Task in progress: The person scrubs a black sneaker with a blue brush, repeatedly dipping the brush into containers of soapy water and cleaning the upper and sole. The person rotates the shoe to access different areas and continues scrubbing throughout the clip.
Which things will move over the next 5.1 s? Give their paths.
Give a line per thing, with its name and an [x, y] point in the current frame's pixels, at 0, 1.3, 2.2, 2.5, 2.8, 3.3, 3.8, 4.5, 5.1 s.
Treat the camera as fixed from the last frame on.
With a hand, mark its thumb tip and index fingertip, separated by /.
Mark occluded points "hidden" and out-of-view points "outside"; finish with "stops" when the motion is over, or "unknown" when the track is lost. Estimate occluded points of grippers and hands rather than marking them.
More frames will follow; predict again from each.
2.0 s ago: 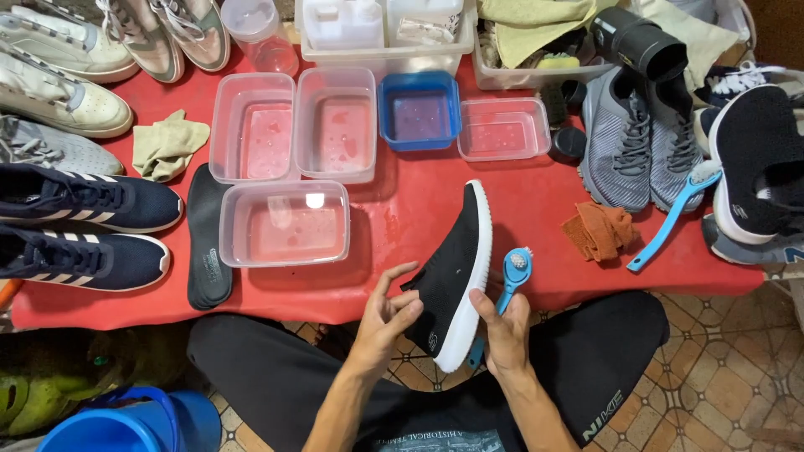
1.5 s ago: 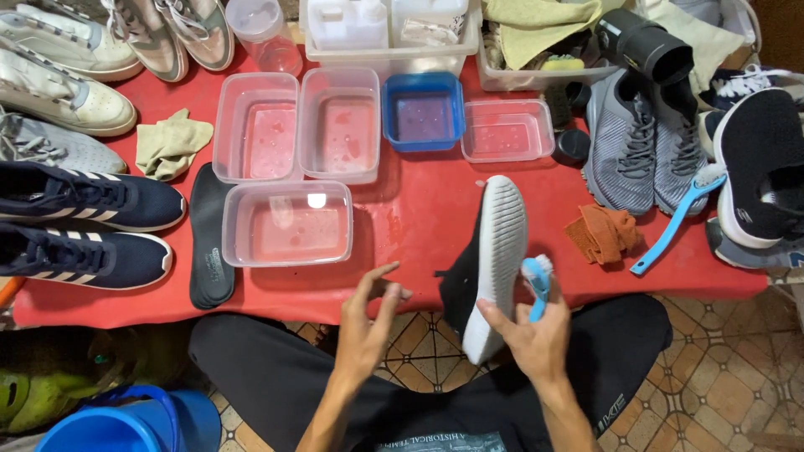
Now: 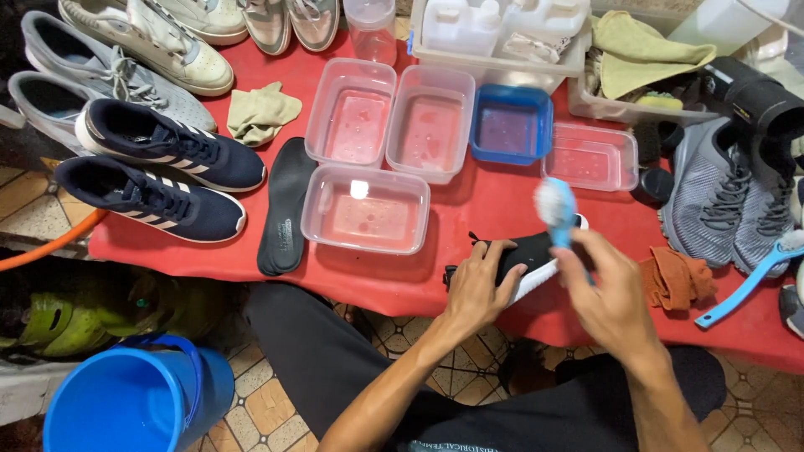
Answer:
black sneaker with white sole: [518, 261] [486, 245] [496, 238] [495, 239] [497, 240] [493, 243] [491, 244] [497, 246] [496, 250]
blue long-handled brush: [572, 245] [521, 166] [570, 295] [580, 285] [586, 277] [589, 294] [589, 282] [647, 221] [484, 127]
left hand: [522, 266]/[511, 245] [490, 288]/[488, 231] [501, 277]/[501, 231] [500, 282]/[501, 239] [495, 286]/[503, 245] [488, 288]/[490, 249] [485, 287]/[491, 250] [487, 293]/[496, 260] [505, 272]/[504, 251]
right hand: [557, 252]/[554, 245] [514, 163]/[497, 133] [545, 287]/[521, 272] [562, 280]/[536, 264] [570, 275]/[551, 256] [536, 279]/[535, 261] [557, 272]/[544, 254] [606, 214]/[590, 198] [443, 139]/[443, 135]

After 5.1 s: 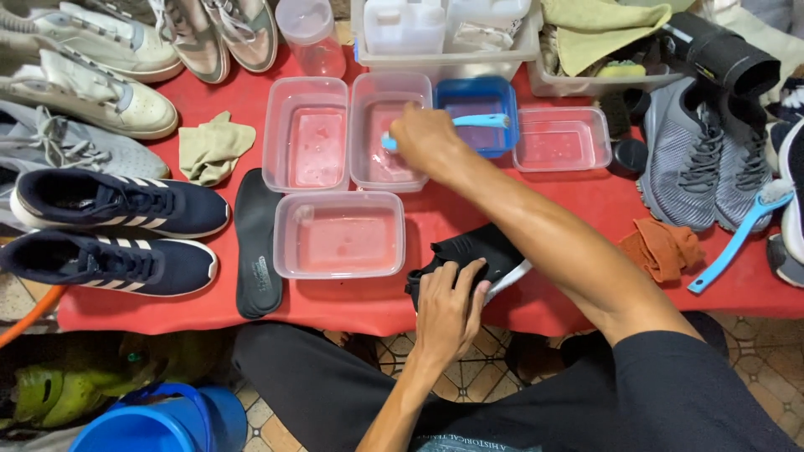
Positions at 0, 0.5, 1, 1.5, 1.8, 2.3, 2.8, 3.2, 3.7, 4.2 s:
black sneaker with white sole: [475, 261] [480, 258] [487, 257] [483, 258] [485, 258] [493, 258] [495, 255] [489, 253] [494, 260] [500, 265]
blue long-handled brush: [446, 126] [557, 266] [540, 317] [546, 298] [557, 292] [576, 299] [540, 328] [569, 283] [605, 274] [612, 257]
left hand: [487, 284]/[483, 260] [482, 273]/[478, 253] [474, 263]/[478, 248] [471, 260]/[475, 247] [473, 260]/[477, 248] [482, 262]/[482, 251] [485, 261]/[485, 250] [480, 258]/[480, 248] [489, 265]/[491, 255] [493, 268]/[498, 258]
right hand: [407, 145]/[406, 141] [512, 260]/[496, 237] [510, 309]/[498, 302] [529, 293]/[516, 287] [536, 279]/[526, 268] [547, 287]/[530, 276] [508, 316]/[491, 307] [545, 270]/[535, 256] [578, 269]/[554, 260] [587, 262]/[561, 248]

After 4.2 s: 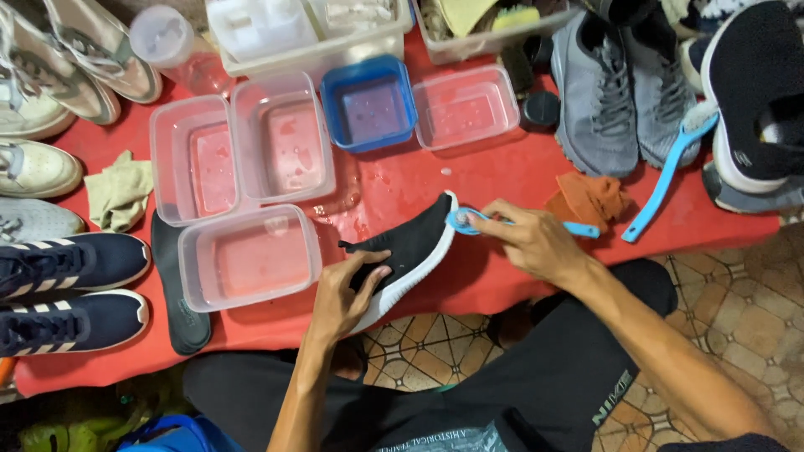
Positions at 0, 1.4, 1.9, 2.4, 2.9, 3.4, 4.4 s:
blue long-handled brush: [521, 225] [337, 103] [388, 141] [509, 273] [517, 257] [523, 239] [550, 218]
left hand: [389, 265]/[393, 253] [423, 291]/[402, 239] [412, 289]/[395, 243] [411, 291]/[391, 246] [425, 285]/[412, 249] [425, 269]/[426, 242] [418, 283]/[436, 248]
right hand: [500, 234]/[470, 226] [301, 162]/[299, 142] [329, 177]/[321, 148] [431, 263]/[441, 234] [457, 254]/[468, 231] [474, 248]/[472, 230] [499, 227]/[481, 205]

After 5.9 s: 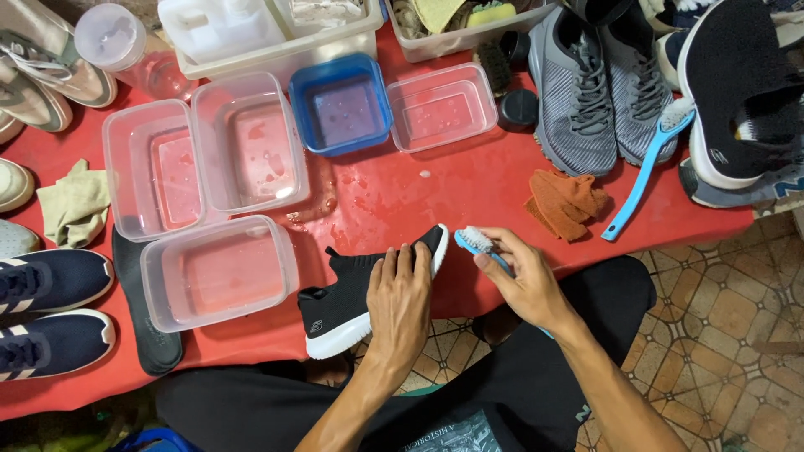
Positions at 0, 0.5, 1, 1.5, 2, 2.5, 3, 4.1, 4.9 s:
blue long-handled brush: [509, 276] [498, 248] [503, 257] [501, 248] [502, 242] [499, 255] [505, 237] [512, 229] [501, 235]
right hand: [473, 253]/[472, 231] [457, 244]/[458, 225] [457, 257]/[458, 240] [459, 251]/[459, 236] [460, 246]/[458, 226] [460, 264]/[453, 240] [464, 237]/[457, 215] [470, 227]/[467, 205] [458, 237]/[454, 217]

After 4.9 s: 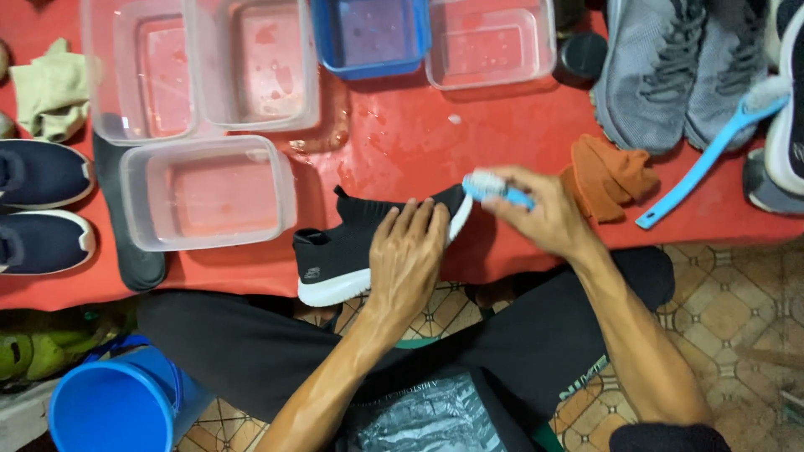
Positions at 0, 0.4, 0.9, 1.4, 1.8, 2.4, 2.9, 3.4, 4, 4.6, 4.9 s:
blue long-handled brush: [530, 205] [535, 206] [529, 210] [523, 217] [521, 224] [528, 220] [519, 223] [528, 202] [531, 207] [518, 224] [525, 204]
right hand: [480, 198]/[480, 175] [490, 200]/[486, 177] [478, 209]/[474, 184] [475, 224]/[470, 196] [470, 236]/[464, 203] [474, 228]/[471, 195] [469, 230]/[462, 202] [478, 203]/[476, 171] [479, 208]/[477, 179] [472, 231]/[462, 200] [476, 207]/[473, 179]

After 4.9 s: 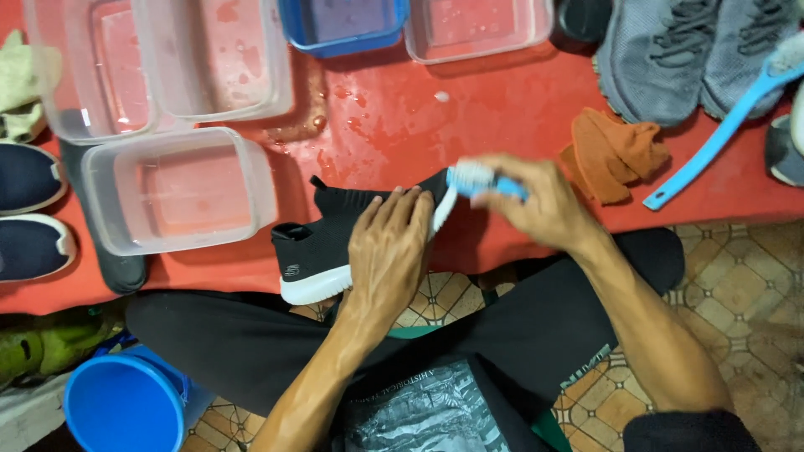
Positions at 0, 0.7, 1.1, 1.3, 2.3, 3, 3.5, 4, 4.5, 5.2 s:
blue long-handled brush: [519, 193] [513, 218] [516, 197] [518, 190] [517, 195] [520, 203] [519, 168] [316, 35] [291, 43] [533, 195]
right hand: [464, 198]/[462, 166] [455, 230]/[452, 190] [461, 208]/[459, 175] [465, 198]/[464, 163] [468, 197]/[458, 171] [468, 205]/[460, 181] [463, 159]/[470, 122] [242, 58]/[271, 41] [212, 53]/[221, 20] [481, 185]/[484, 170]

